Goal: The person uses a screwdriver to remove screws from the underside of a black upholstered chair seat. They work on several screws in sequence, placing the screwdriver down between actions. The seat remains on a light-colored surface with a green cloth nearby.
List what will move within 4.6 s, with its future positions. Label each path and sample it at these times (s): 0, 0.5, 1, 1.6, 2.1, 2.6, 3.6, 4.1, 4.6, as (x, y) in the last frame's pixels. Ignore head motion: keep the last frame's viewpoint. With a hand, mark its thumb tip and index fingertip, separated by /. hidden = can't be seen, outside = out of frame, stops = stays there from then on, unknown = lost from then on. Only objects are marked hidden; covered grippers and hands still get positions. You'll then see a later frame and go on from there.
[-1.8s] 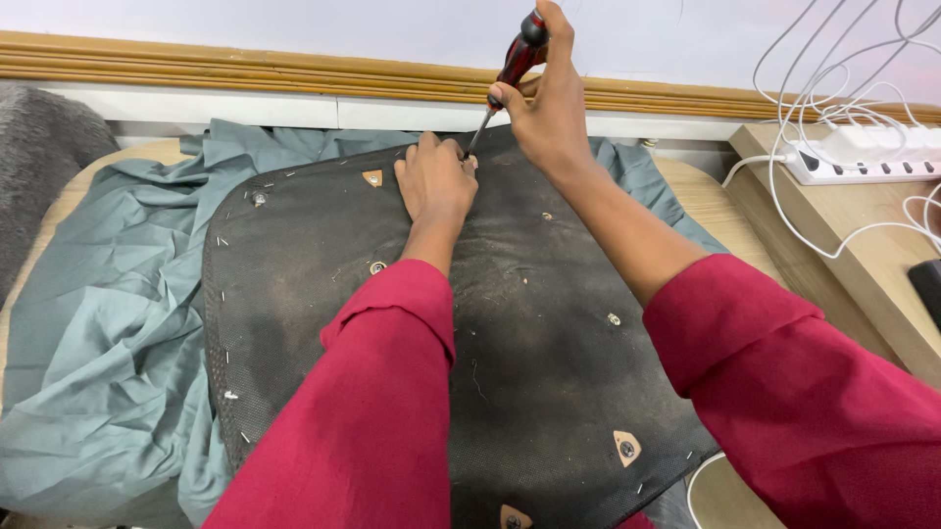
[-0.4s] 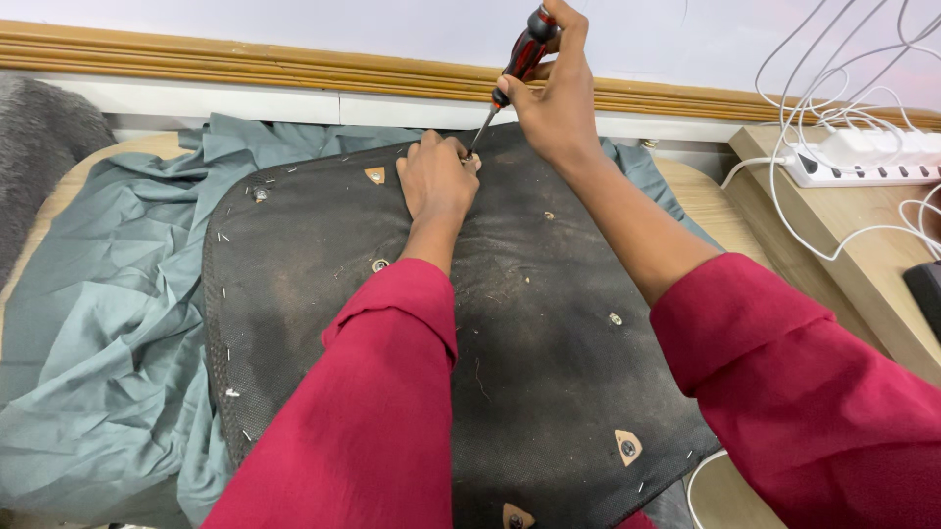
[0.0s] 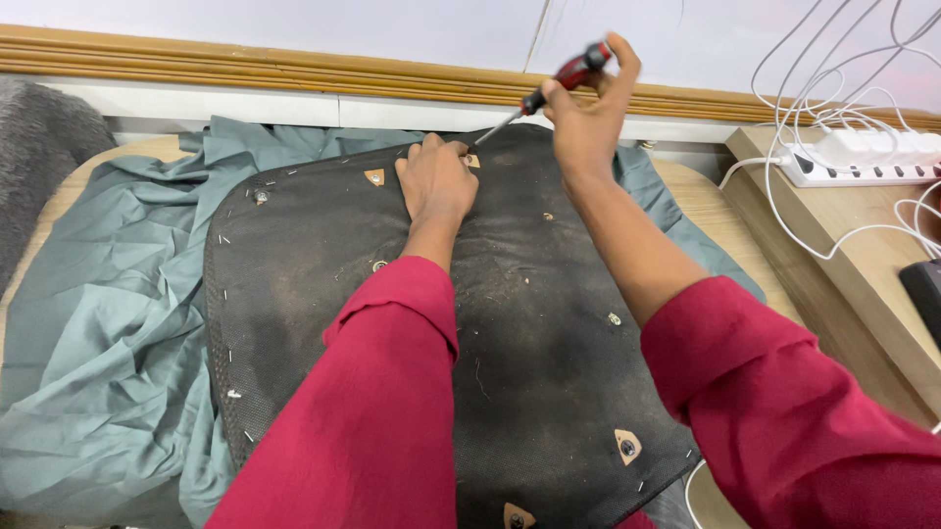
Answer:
red and black screwdriver: (544, 94) (565, 170) (551, 170) (596, 216) (629, 252) (599, 213) (594, 211) stops
left hand: (463, 161)/(465, 151) (466, 169)/(466, 159) (467, 157)/(453, 153) (452, 162)/(465, 161) (469, 193)/(477, 191) (466, 194)/(478, 186) (487, 166)/(480, 143) (487, 162)/(475, 135) (489, 155)/(476, 126)
right hand: (549, 88)/(612, 38) (584, 162)/(626, 150) (573, 162)/(612, 144) (613, 161)/(605, 166) (603, 200)/(620, 186) (579, 208)/(601, 173) (570, 214)/(584, 195) stops

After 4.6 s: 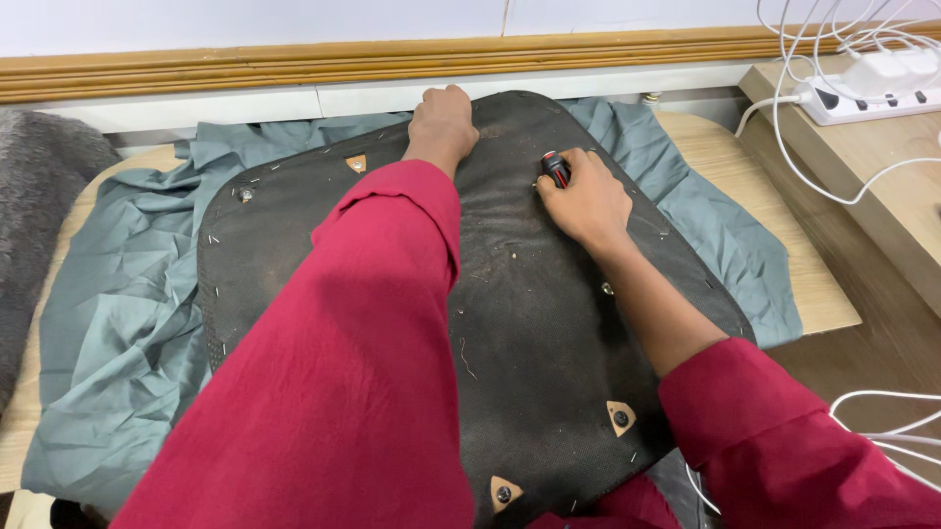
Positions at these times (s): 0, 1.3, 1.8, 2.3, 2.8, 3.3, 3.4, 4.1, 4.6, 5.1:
red and black screwdriver: (559, 173) (409, 227) stops
black upholstered chair seat: (463, 301) (440, 302) (426, 313) (390, 331) (387, 327) (389, 329) (385, 330) (419, 331) (439, 319) (480, 270)
left hand: (467, 132)/(451, 104) (412, 121)/(389, 123) (394, 123)/(364, 133) (330, 138)/(299, 147) (323, 140)/(297, 147) (309, 139)/(274, 156) (292, 143)/(259, 160) (256, 170)/(236, 199) (270, 174)/(245, 199) (284, 170)/(255, 169)
right hand: (545, 181)/(559, 162) (599, 174)/(631, 170) (578, 173)/(594, 172) (528, 172)/(546, 167) (600, 208)/(618, 236) (599, 206)/(617, 234) (587, 196)/(609, 226) (577, 142)/(594, 152) (616, 199)/(639, 199) (571, 124)/(590, 119)

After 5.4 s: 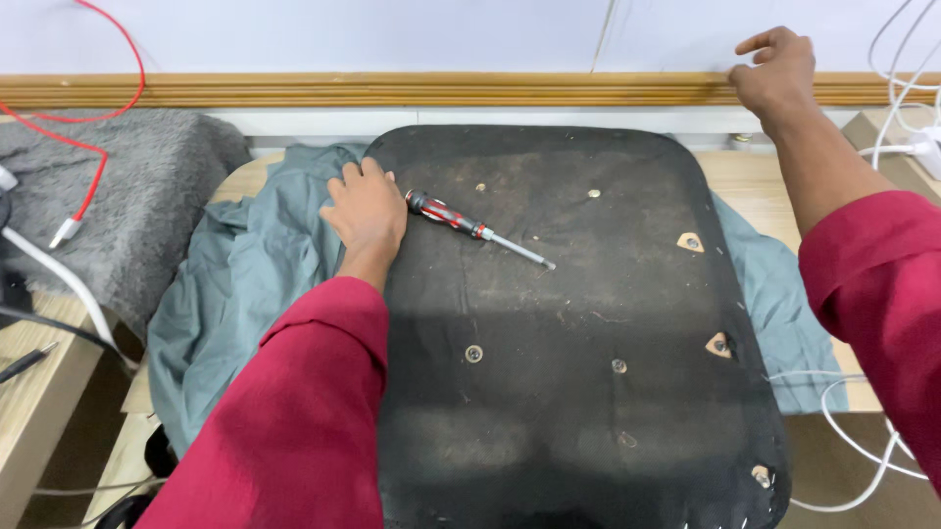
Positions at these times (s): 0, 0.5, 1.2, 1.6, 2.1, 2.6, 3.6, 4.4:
red and black screwdriver: (476, 229) (476, 229) (476, 229) (476, 229) (476, 229) (524, 235) (551, 252) (551, 252)
black upholstered chair seat: (556, 294) (545, 298) (541, 292) (564, 296) (585, 292) stops
small dark screw: (422, 206) (422, 206) (422, 206) (422, 206) (422, 206) (422, 206) (455, 210) (467, 188)
left hand: (395, 175)/(377, 171) (450, 167)/(442, 172) (418, 172)/(370, 167) (434, 173)/(376, 173) (479, 168)/(470, 161) (505, 183)/(506, 174) (491, 180)/(496, 173) (486, 180)/(491, 172)
right hand: (732, 80)/(745, 63) (552, 199)/(562, 196) (671, 203)/(724, 196) (692, 198)/(745, 170) (601, 190)/(627, 178) (545, 224)/(566, 188) (524, 202)/(529, 195) (525, 175)/(530, 165)

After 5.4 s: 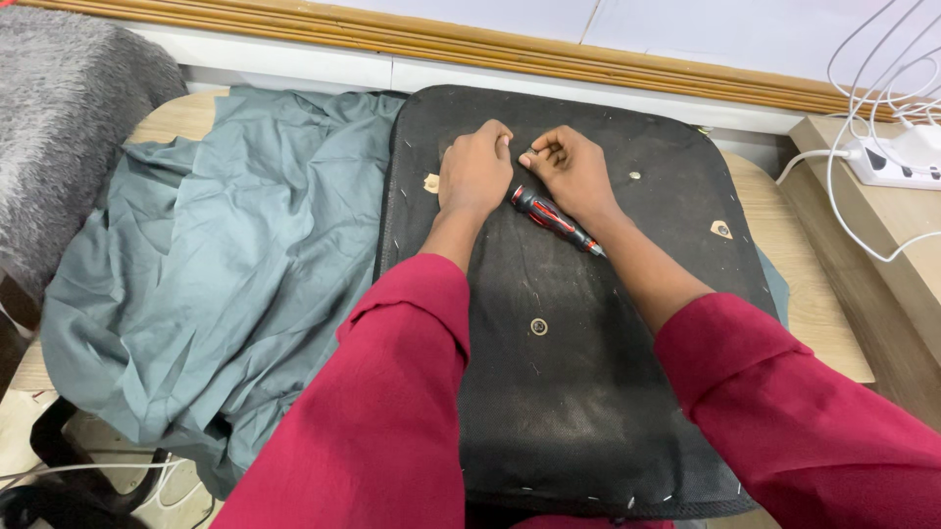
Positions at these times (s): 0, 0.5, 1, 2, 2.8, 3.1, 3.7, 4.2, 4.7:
left hand: (503, 138)/(506, 138) (505, 140)/(506, 141) (505, 141)/(507, 142) (507, 152)/(509, 119) (512, 154)/(507, 127) (510, 152)/(507, 127) (508, 152)/(509, 131) stops

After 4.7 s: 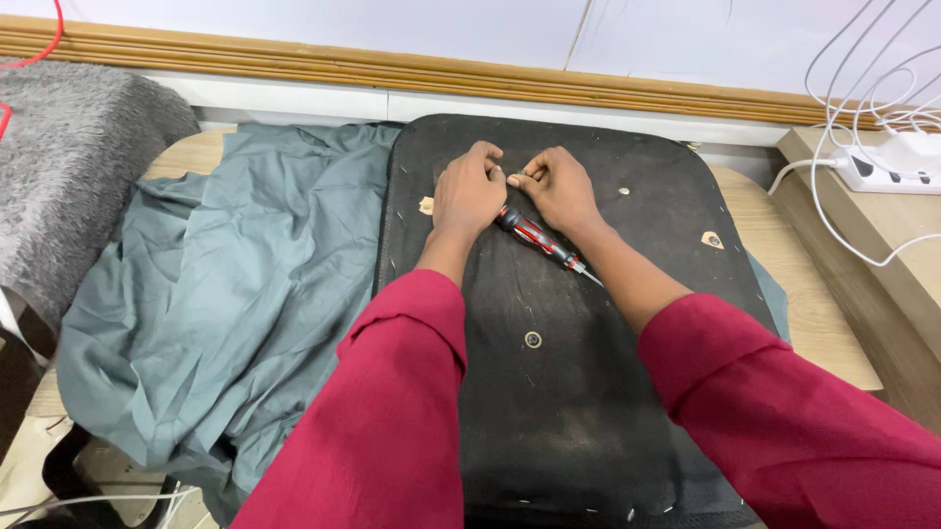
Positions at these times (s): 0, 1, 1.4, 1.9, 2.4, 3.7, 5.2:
red and black screwdriver: (556, 251) (596, 122) (587, 110) (571, 103) stops
left hand: (494, 170)/(496, 154) (511, 186)/(514, 172) (512, 185)/(516, 172) (509, 188)/(516, 172) (503, 186)/(501, 175) stops
right hand: (511, 182)/(531, 174) (614, 88)/(661, 37) (609, 81)/(659, 30) (580, 91)/(633, 26) (582, 97)/(639, 33) (575, 97)/(627, 29) (572, 102)/(629, 28)

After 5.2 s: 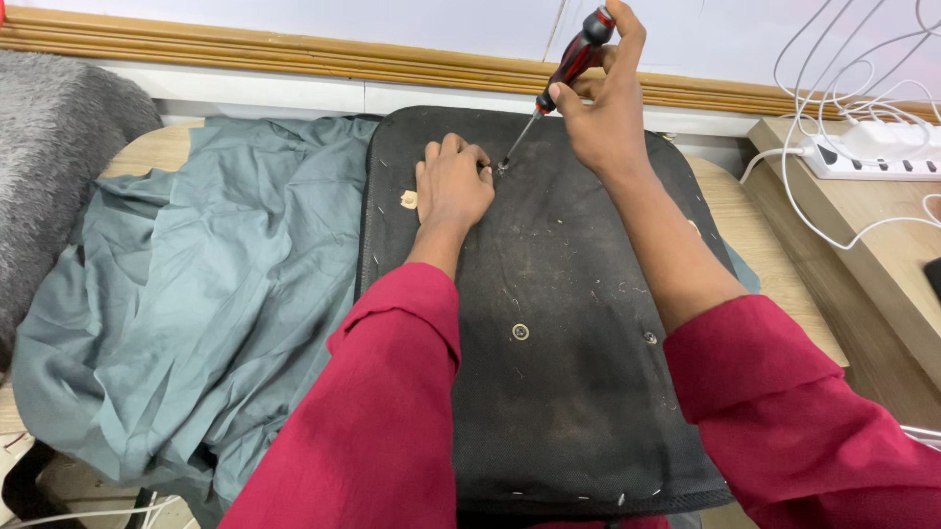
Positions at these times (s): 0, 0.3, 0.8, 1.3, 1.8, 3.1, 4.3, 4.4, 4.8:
red and black screwdriver: (556, 88) (548, 87) (547, 79) (543, 81) (545, 83) stops
left hand: (487, 172)/(486, 163) (488, 172)/(486, 164) (489, 174)/(488, 166) (489, 172)/(487, 166) (494, 172)/(484, 161) (494, 173)/(484, 159) (501, 168)/(444, 127) stops
right hand: (558, 89)/(616, 12) (553, 95)/(607, 14) (547, 80)/outside (549, 78)/outside (548, 75)/outside (549, 76)/outside (538, 88)/(584, 5) stops

